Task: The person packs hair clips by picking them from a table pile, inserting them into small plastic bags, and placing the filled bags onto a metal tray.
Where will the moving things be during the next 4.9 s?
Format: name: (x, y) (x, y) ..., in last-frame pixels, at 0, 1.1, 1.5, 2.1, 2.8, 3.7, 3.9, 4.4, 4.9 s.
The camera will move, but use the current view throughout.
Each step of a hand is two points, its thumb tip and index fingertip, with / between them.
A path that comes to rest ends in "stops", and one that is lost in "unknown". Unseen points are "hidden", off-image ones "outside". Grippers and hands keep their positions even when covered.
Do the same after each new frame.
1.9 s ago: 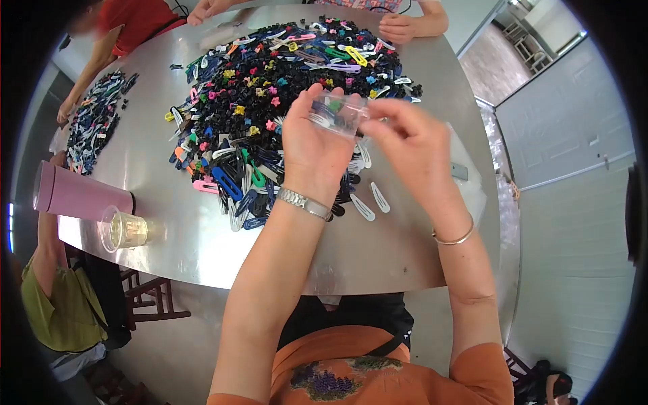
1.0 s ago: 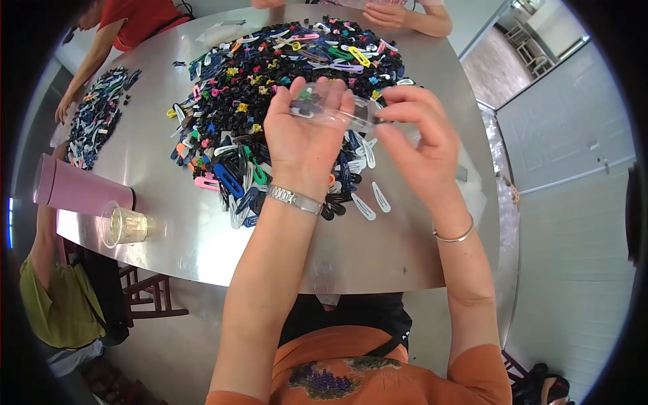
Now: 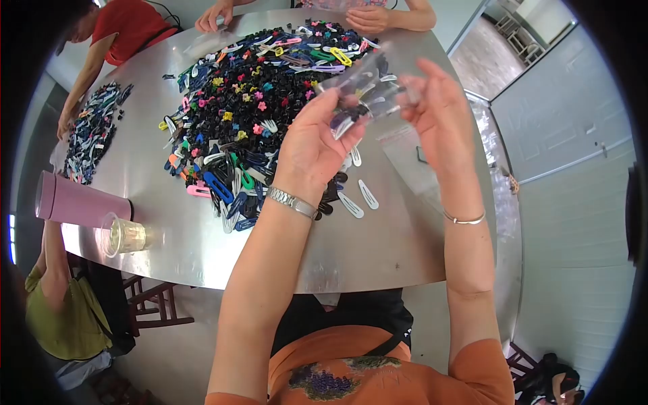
clear plastic bag of hair clips: (362, 93) (499, 230) (471, 218) (465, 204) hidden hidden hidden hidden hidden
left hand: (331, 94)/(340, 91) (397, 163)/(400, 148) (400, 167)/(403, 154) (403, 170)/(406, 159) (401, 155)/(421, 150) (330, 99)/(333, 91) (320, 91)/(325, 82) (324, 97)/(329, 93) (343, 110)/(348, 102)
right hand: (427, 79)/(415, 68) (505, 237)/(503, 235) (476, 222)/(477, 221) (455, 224)/(455, 216) (437, 296)/(438, 290) (418, 326)/(419, 321) (415, 329)/(417, 325) (421, 329)/(421, 325) (458, 282)/(459, 277)

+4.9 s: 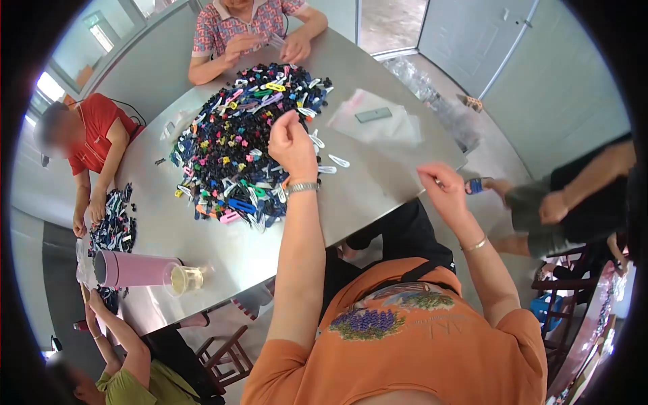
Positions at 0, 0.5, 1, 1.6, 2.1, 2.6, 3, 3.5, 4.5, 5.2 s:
small clear plastic bag: hidden (352, 107) (363, 111) (297, 110) (284, 123) (291, 135) (283, 136) (273, 149) (260, 150) (251, 152)
flat gray metal weight: (373, 115) (371, 117) (385, 108) (374, 118) stops
white snap hair clip: (339, 161) (339, 161) (339, 161) (339, 161) (339, 161) (339, 161) (339, 161) (339, 161) (283, 149) (240, 158)
left hand: (291, 119)/(292, 113) (342, 119)/(338, 109) (344, 112)/(343, 113) (302, 115)/(308, 120) (276, 123)/(285, 121) (278, 130)/(285, 133) (259, 132)/(269, 116) (237, 141)/(240, 135) (225, 150)/(227, 140) (215, 159)/(216, 148)
right hand: (423, 176)/(420, 172) (377, 121)/(372, 112) (393, 112)/(390, 101) (327, 126)/(313, 100) (315, 133)/(304, 129) (306, 134)/(306, 109) (303, 148)/(292, 142) (325, 137)/(322, 123) (289, 149)/(288, 142) (309, 184)/(307, 175)

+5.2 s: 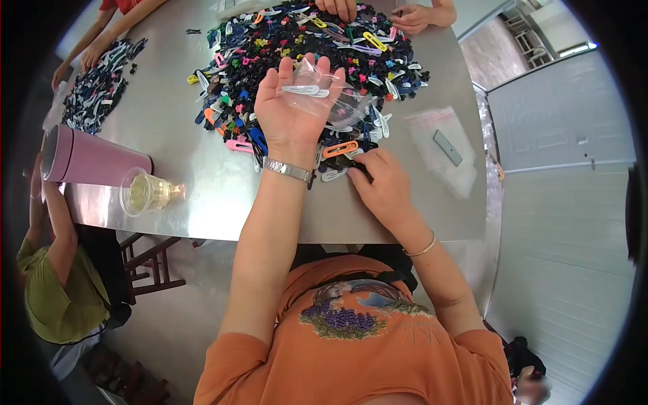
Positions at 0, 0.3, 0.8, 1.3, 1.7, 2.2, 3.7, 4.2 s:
white snap hair clip: (305, 91) (308, 92) (315, 94) (300, 89) (302, 89) (306, 90) (291, 86) (298, 86)
white snap hair clip: hidden hidden (375, 126) (303, 91) (304, 90) (309, 92) (294, 87) (300, 87)
small red and black claw clips: hidden hidden hidden hidden hidden (379, 104) (313, 93) (309, 96)
left hand: (273, 71)/(286, 60) (278, 69)/(288, 62) (286, 68)/(296, 60) (279, 74)/(292, 62) (280, 69)/(295, 56) (285, 71)/(301, 58) (267, 74)/(285, 59) (274, 72)/(290, 59)
right hand: (358, 171)/(361, 161) (382, 159)/(382, 154) (391, 138)/(393, 134) (410, 114)/(410, 115) (385, 97)/(383, 86) (384, 107)/(386, 100) (392, 106)/(393, 96) (386, 108)/(385, 99)

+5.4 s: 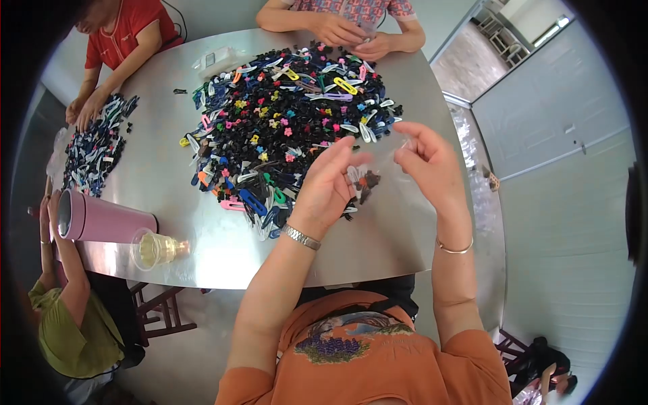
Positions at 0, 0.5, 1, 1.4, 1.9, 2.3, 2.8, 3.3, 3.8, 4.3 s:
small clear plastic bag: (373, 167) (393, 163) (483, 216) (451, 215) hidden hidden hidden hidden hidden hidden
small clear plastic bag: hidden hidden hidden hidden hidden (416, 173) (410, 174) (394, 132) (371, 154) (360, 153)
white snap hair clip: (353, 179) (383, 181) hidden hidden hidden hidden hidden hidden hidden hidden
white snap hair clip: (357, 177) (384, 184) hidden hidden hidden hidden hidden hidden hidden hidden
small red and black claw clips: (369, 182) (390, 173) hidden hidden hidden hidden hidden hidden hidden hidden
left hand: (341, 148)/(355, 138) (362, 162)/(367, 158) (382, 191)/(385, 185) (381, 192)/(384, 188) (387, 185)/(388, 181) (399, 164)/(394, 156) (390, 159)/(381, 158) (368, 135)/(360, 138) (353, 156)/(348, 151) (358, 165)/(354, 174)
right hand: (399, 154)/(393, 134) (403, 177)/(400, 167) (491, 219)/(490, 216) (450, 225)/(449, 224) (495, 216)/(498, 211) (432, 187)/(435, 178) (439, 192)/(445, 182) (422, 183)/(430, 171) (384, 163)/(385, 145) (364, 176)/(368, 155)

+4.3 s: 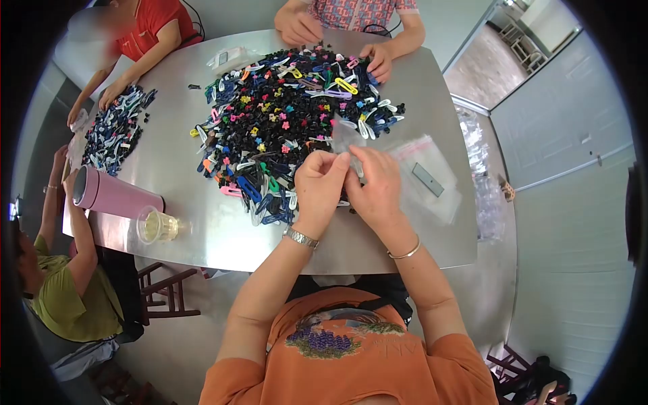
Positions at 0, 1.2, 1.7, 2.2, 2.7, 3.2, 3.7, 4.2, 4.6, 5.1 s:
small clear plastic bag: (347, 145) (327, 176) (298, 156) (300, 148) (295, 146) (303, 145) (288, 144) (297, 149) (308, 146) (292, 142)
white snap hair clip: hidden hidden hidden hidden (356, 150) (319, 162) (290, 150) (275, 142) (296, 145) (272, 137)
white snap hair clip: hidden hidden hidden hidden hidden hidden hidden (348, 155) (314, 146) (288, 134)
left hand: (345, 156)/(342, 165) (310, 148)/(311, 141) (261, 123)/(268, 116) (263, 120)/(271, 108) (257, 121)/(266, 111) (273, 124)/(287, 116) (246, 130)/(257, 119) (257, 125)/(268, 116) (282, 126)/(294, 119) (257, 127)/(270, 116)
right hand: (352, 168)/(355, 147) (345, 175)/(345, 173) (360, 161)/(363, 147) (351, 154)/(351, 146) (359, 149)/(359, 143) (325, 172)/(327, 166) (373, 153)/(375, 139) (363, 165)/(364, 161) (329, 154)/(330, 148) (349, 147)/(351, 131)

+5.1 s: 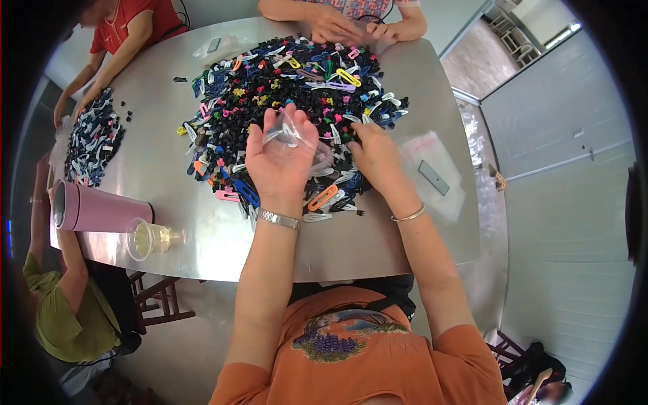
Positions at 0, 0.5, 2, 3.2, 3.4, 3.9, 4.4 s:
small clear plastic bag: (297, 141) (294, 140) (312, 144) (501, 217) (479, 216) (472, 200) hidden
white snap hair clip: (273, 136) (272, 131) (304, 139) hidden hidden hidden hidden
white snap hair clip: (291, 131) (288, 130) (313, 137) hidden hidden hidden hidden
small dark claw clips: hidden (352, 139) (328, 149) hidden hidden hidden hidden
left hand: (256, 125)/(271, 112) (253, 121)/(266, 108) (284, 127)/(304, 116) (390, 188)/(393, 175) (395, 192)/(400, 180) (395, 193)/(399, 181) (412, 163)/(410, 149)
right hand: (355, 144)/(356, 126) (350, 144)/(352, 136) (335, 156)/(332, 136) (504, 219)/(504, 214) (482, 218)/(480, 215) (481, 199)/(482, 195) (468, 189)/(470, 179)

